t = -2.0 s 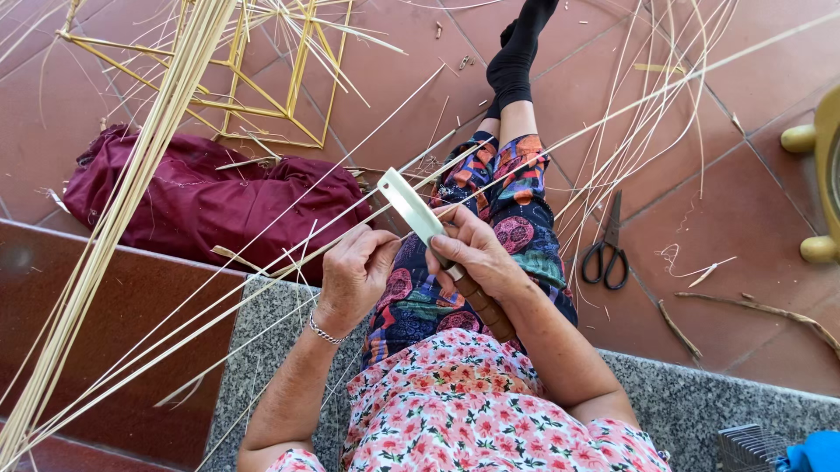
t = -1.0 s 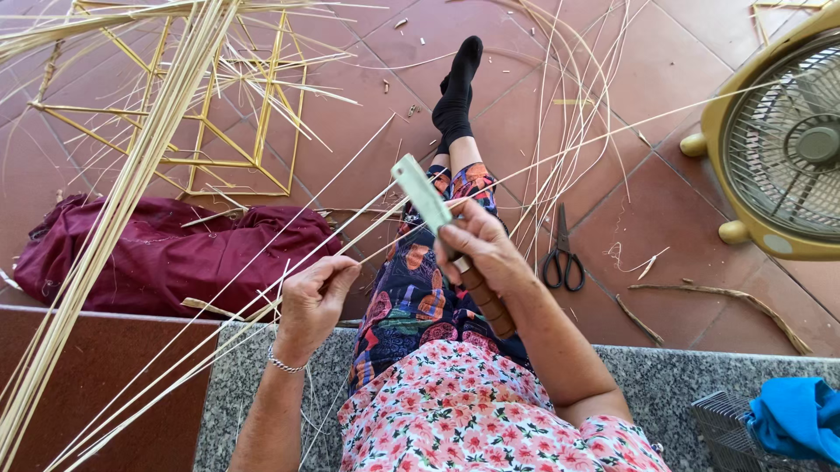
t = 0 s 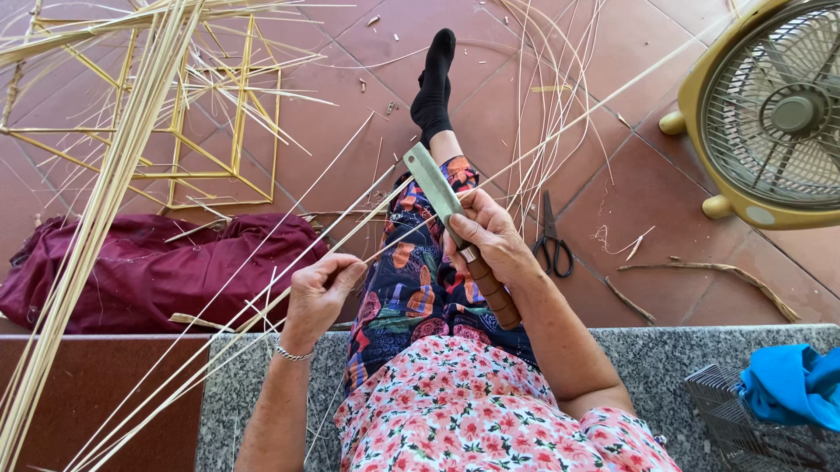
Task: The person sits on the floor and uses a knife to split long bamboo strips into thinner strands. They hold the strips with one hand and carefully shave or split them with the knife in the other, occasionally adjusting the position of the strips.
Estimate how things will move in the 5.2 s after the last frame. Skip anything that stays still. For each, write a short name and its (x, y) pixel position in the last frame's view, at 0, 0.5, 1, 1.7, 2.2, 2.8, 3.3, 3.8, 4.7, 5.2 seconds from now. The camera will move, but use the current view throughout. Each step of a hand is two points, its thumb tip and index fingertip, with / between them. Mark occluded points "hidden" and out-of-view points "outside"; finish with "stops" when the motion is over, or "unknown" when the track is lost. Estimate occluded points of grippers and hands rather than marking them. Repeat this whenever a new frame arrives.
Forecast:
cleaver knife with wooden handle: (459, 231) (433, 257) (472, 239) (453, 264) (519, 247) (455, 291) (472, 290) (463, 290) stops
long thin bamboo strip: (407, 235) (400, 247) (407, 244) (417, 254) (394, 259) (392, 268) (383, 277) (390, 280) stops
left hand: (360, 269)/(361, 265) (370, 273)/(371, 263) (350, 282)/(348, 282) (399, 272)/(399, 266) (375, 273)/(376, 271) (419, 255)/(421, 253) (414, 267)/(415, 258) (425, 275)/(424, 274) stops
right hand: (455, 215)/(453, 211) (427, 243)/(423, 234) (470, 223)/(463, 218) (449, 253)/(439, 245) (523, 227)/(512, 200) (455, 281)/(447, 246) (485, 262)/(451, 276) (475, 273)/(433, 266) (474, 280)/(432, 273) (479, 285)/(433, 277)

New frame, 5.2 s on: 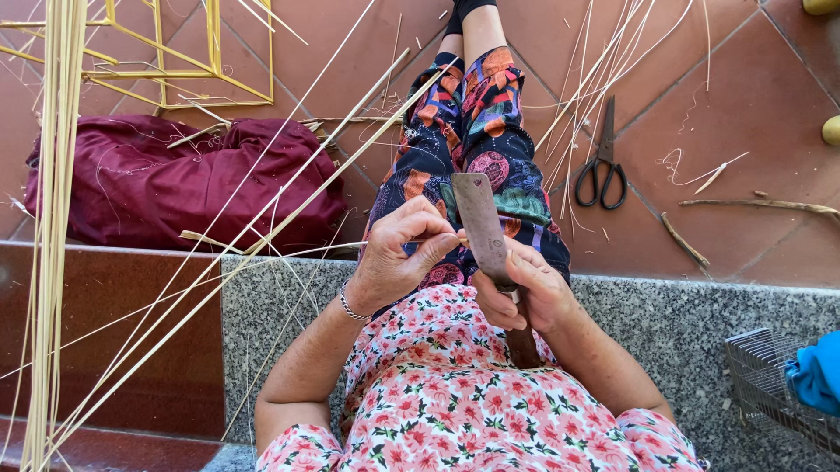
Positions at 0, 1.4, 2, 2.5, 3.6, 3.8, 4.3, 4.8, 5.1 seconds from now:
cleaver knife with wooden handle: (496, 266) (483, 265) (485, 261) (479, 259) (482, 261) (481, 259) (501, 252) (489, 285) (507, 284)
long thin bamboo strip: (413, 240) (413, 246) (411, 242) (415, 245) (436, 247) (436, 247) (445, 242) (456, 276) (454, 419)
left hand: (455, 241)/(451, 237) (455, 241)/(450, 243) (451, 242)/(441, 245) (453, 243)/(444, 246) (452, 247)/(444, 246) (456, 246)/(449, 243) (450, 248)/(445, 246) (456, 283)/(451, 280) (436, 408)/(441, 392)
right hand: (518, 257)/(462, 237) (501, 249)/(463, 240) (497, 237)/(453, 235) (497, 242)/(459, 239) (502, 246)/(455, 244) (503, 244)/(465, 248) (516, 239)/(459, 235) (503, 279)/(470, 288) (518, 435)/(477, 435)

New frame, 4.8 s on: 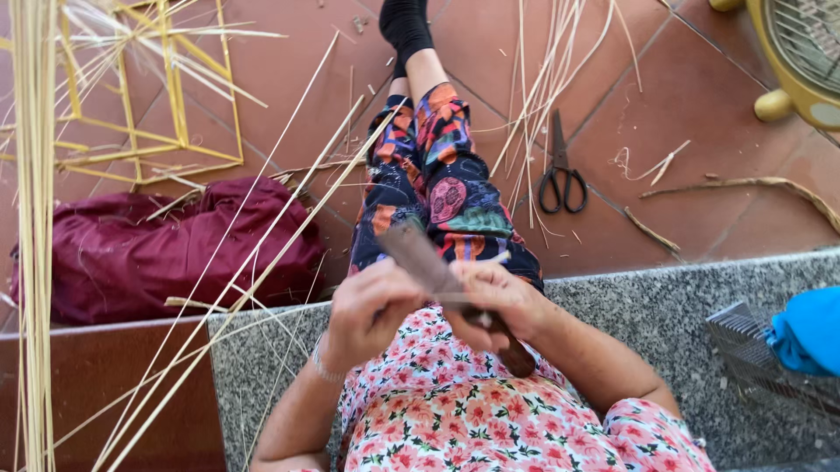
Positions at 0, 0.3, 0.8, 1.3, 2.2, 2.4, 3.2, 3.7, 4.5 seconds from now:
cleaver knife with wooden handle: (453, 295) (468, 291) (496, 284) (528, 275) (497, 198) (486, 191) (491, 172) (506, 176) (439, 183)
long thin bamboo strip: (420, 291) (430, 429) (366, 368) (448, 338) (402, 268) (400, 263) (408, 223) (416, 222) (433, 155)
left hand: (421, 298)/(415, 296) (416, 422)/(416, 405) (407, 460)/(415, 427) (432, 360)/(429, 344) (371, 290)/(376, 295) (369, 290)/(374, 293) (368, 266)/(368, 286) (370, 270)/(371, 280) (388, 229)/(384, 225)
right hand: (464, 286)/(437, 300) (488, 433)/(452, 441) outside (560, 264)/(495, 286) (516, 170)/(472, 178) (504, 164)/(467, 170) (497, 139)/(468, 150) (513, 144)/(480, 151) (449, 178)/(420, 150)

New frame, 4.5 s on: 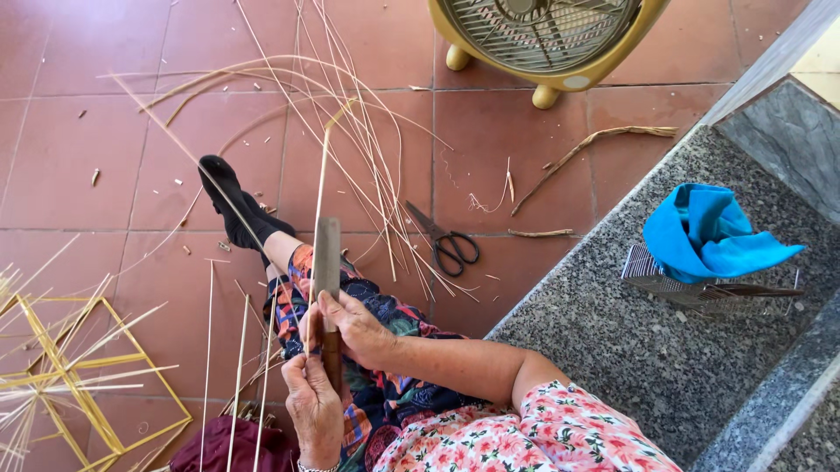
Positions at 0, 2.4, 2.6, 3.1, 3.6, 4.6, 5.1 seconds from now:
cleaver knife with wooden handle: (327, 299) (303, 248) (311, 234) (327, 231) (324, 271) (323, 285) (335, 291)
long thin bamboo strip: (312, 282) (283, 254) (291, 251) (297, 257) (306, 275) (303, 292) (310, 250)
left hand: (311, 360)/(311, 358) (287, 299)/(291, 300) (298, 284)/(299, 283) (298, 291)/(296, 286) (305, 298)/(304, 290) (293, 314)/(284, 307) (307, 268)/(298, 268)

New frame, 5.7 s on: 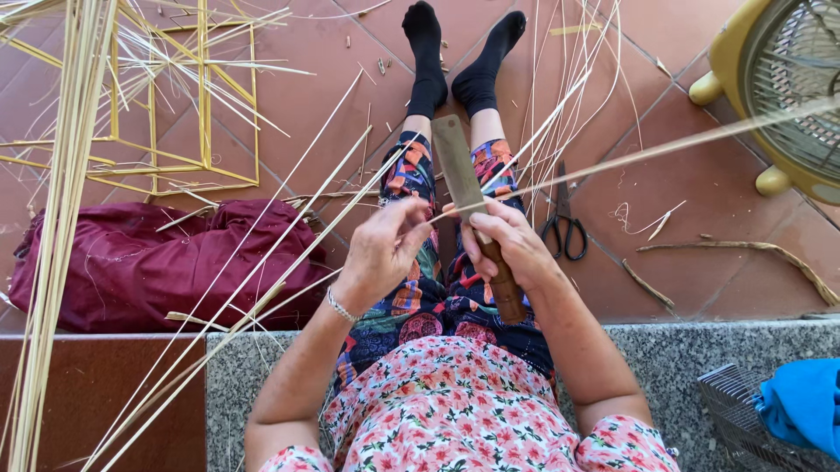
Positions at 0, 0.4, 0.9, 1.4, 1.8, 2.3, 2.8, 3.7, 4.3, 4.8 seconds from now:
cleaver knife with wooden handle: (475, 218) (499, 313) (504, 312) (509, 311) (480, 242) (463, 189) (470, 154) (396, 233) (411, 210) (425, 195)
long thin bamboo strip: (459, 210) (532, 287) (485, 329) (443, 373) (417, 305) (394, 265) (390, 225) (363, 237) (370, 229) (370, 226)
left hand: (429, 224)/(424, 202) (429, 326)/(430, 317) (421, 364)/(420, 351) (411, 372)/(411, 353) (373, 314)/(377, 332) (349, 276)/(351, 307) (344, 262)/(354, 284) (354, 259)/(356, 259) (351, 259)/(355, 264) (333, 240)/(340, 261)
right hand: (474, 218)/(448, 211) (524, 336)/(481, 330) (501, 452)/(473, 454) (524, 345)/(479, 345) (485, 250)/(452, 246) (466, 187)/(443, 180) (467, 150)/(448, 143) (392, 218)/(374, 227) (403, 199)/(391, 203) (415, 184)/(406, 186)

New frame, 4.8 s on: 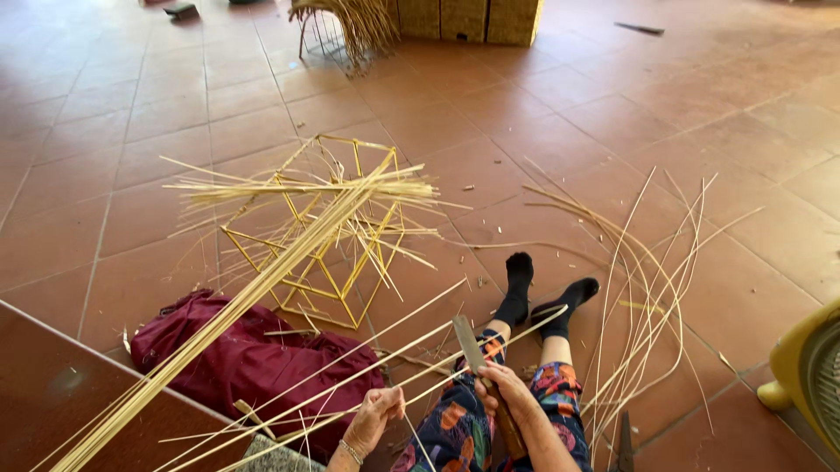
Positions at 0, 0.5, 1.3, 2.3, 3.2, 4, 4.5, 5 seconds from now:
cleaver knife with wooden handle: (486, 380) (488, 378) (490, 356) (468, 357) (465, 372) (461, 396) (459, 391) (456, 384)
long thin bamboo strip: (433, 389) (438, 387) (454, 330) (457, 351) (450, 365) (448, 381) (448, 374) (438, 365)
left hand: (402, 389)/(399, 412) (407, 392)/(394, 411) (421, 351)/(422, 346) (449, 358)/(450, 357) (439, 369)/(438, 366) (438, 389)/(434, 389) (435, 381)/(434, 380) (434, 372)/(424, 356)
right hand: (480, 367)/(472, 367) (481, 364)/(465, 363) (495, 349)/(481, 347) (470, 358)/(459, 359) (469, 373)/(447, 364) (462, 395)/(445, 389) (460, 390)/(444, 393) (455, 385)/(440, 381)

